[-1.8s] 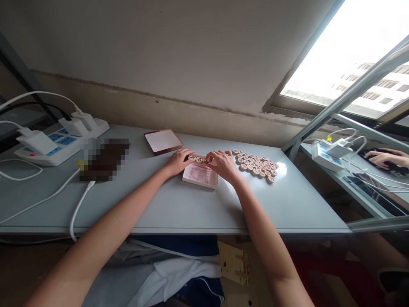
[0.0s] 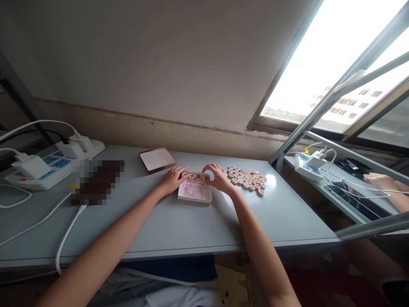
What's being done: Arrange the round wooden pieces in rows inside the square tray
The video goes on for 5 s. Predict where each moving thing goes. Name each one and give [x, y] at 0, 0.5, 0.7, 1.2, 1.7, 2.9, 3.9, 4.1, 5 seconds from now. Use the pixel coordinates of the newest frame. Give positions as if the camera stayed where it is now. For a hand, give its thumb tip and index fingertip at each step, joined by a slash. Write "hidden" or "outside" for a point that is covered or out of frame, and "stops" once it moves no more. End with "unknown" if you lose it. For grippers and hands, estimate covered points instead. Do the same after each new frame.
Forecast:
round wooden chess piece: hidden hidden [235, 179] [187, 179] hidden hidden hidden hidden hidden
round wooden chess piece: hidden hidden hidden hidden hidden [220, 172] [219, 174] [215, 171] [198, 182]
left hand: [186, 175]/[189, 168] [184, 174]/[185, 160] [181, 170]/[183, 161] [185, 171]/[184, 164] [189, 182]/[187, 171] stops
right hand: [206, 179]/[203, 173] [233, 178]/[234, 176] [235, 183]/[235, 180] [190, 184]/[190, 177] [217, 169]/[216, 169] [193, 184]/[191, 181] [220, 174]/[219, 173] [214, 172]/[215, 171] [208, 176]/[204, 178]

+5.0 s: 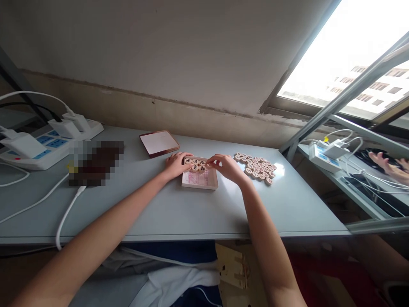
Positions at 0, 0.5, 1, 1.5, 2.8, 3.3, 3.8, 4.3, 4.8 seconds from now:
round wooden chess piece: [238, 157] [238, 157] [219, 159] [211, 168] stops
round wooden chess piece: hidden hidden hidden hidden hidden [219, 158] [191, 174] hidden hidden
right hand: [213, 163]/[208, 164] [237, 160]/[236, 156] [220, 163]/[217, 160] [212, 172]/[210, 168] [240, 161]/[241, 154] [217, 159]/[218, 159] [189, 175]/[191, 174] [240, 163]/[240, 157] [231, 161]/[230, 163]

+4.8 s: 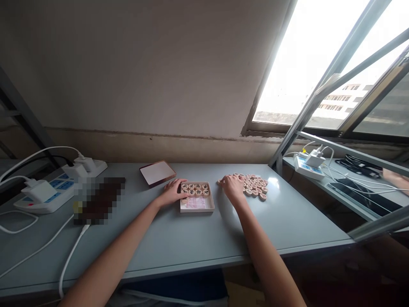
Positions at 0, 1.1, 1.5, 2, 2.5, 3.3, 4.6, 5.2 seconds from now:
round wooden chess piece: [220, 182] [191, 197] stops
round wooden chess piece: hidden [235, 175] [230, 180] [214, 180] [198, 197] stops
round wooden chess piece: hidden hidden hidden hidden hidden [238, 187] [207, 197] [207, 199]
left hand: [189, 194]/[187, 181] [189, 193]/[188, 181] [191, 195]/[188, 181] [191, 195]/[188, 181] [191, 195]/[188, 181] [191, 194]/[188, 182] [196, 194]/[187, 180] [185, 184]/[184, 182]
right hand: [224, 181]/[223, 183] [197, 197]/[195, 198] [228, 179]/[233, 171] [214, 181]/[213, 179] [199, 202]/[197, 197] [239, 185]/[238, 184] [207, 200]/[206, 198] [235, 188]/[235, 184]

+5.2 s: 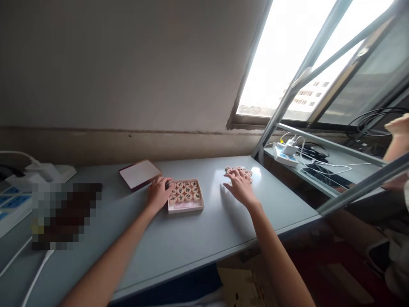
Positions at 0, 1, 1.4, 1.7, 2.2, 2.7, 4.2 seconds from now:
round wooden chess piece: hidden hidden hidden hidden hidden [223, 197] [181, 203]
right hand: [223, 181]/[222, 177] [178, 202]/[179, 201] [177, 203]/[178, 205] [180, 203]/[182, 201] [232, 197]/[232, 189] [226, 199]/[220, 190] [205, 184]/[206, 184]

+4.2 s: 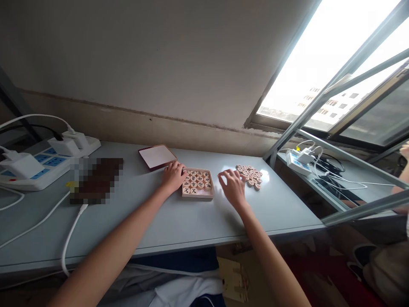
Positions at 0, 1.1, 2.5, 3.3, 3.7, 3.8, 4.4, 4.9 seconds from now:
round wooden chess piece: hidden [215, 188] [202, 190] stops
round wooden chess piece: hidden hidden hidden hidden [227, 176] [226, 179] [208, 190] [208, 192]
right hand: [220, 176]/[220, 177] [214, 191]/[213, 184] [205, 196]/[200, 191] [229, 171]/[231, 165] [229, 178]/[226, 173] [227, 182]/[223, 177] [208, 193]/[206, 190] [213, 195]/[208, 193]

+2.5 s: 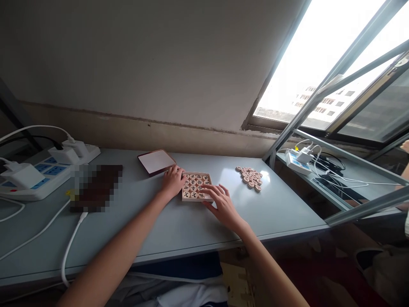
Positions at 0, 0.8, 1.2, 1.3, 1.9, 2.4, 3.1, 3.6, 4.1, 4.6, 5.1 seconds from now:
round wooden chess piece: hidden hidden [227, 178] [226, 181] [208, 194] stops
round wooden chess piece: hidden hidden hidden hidden hidden hidden [240, 175] [215, 169] [205, 176] stops
right hand: [204, 200]/[200, 195] [228, 174]/[230, 167] [228, 181]/[225, 176] [226, 184]/[222, 180] [207, 197]/[205, 194] [213, 198]/[208, 196] [242, 173]/[241, 171] [216, 171]/[215, 170] [209, 164]/[206, 160] [235, 169]/[234, 168] [241, 170]/[239, 169]

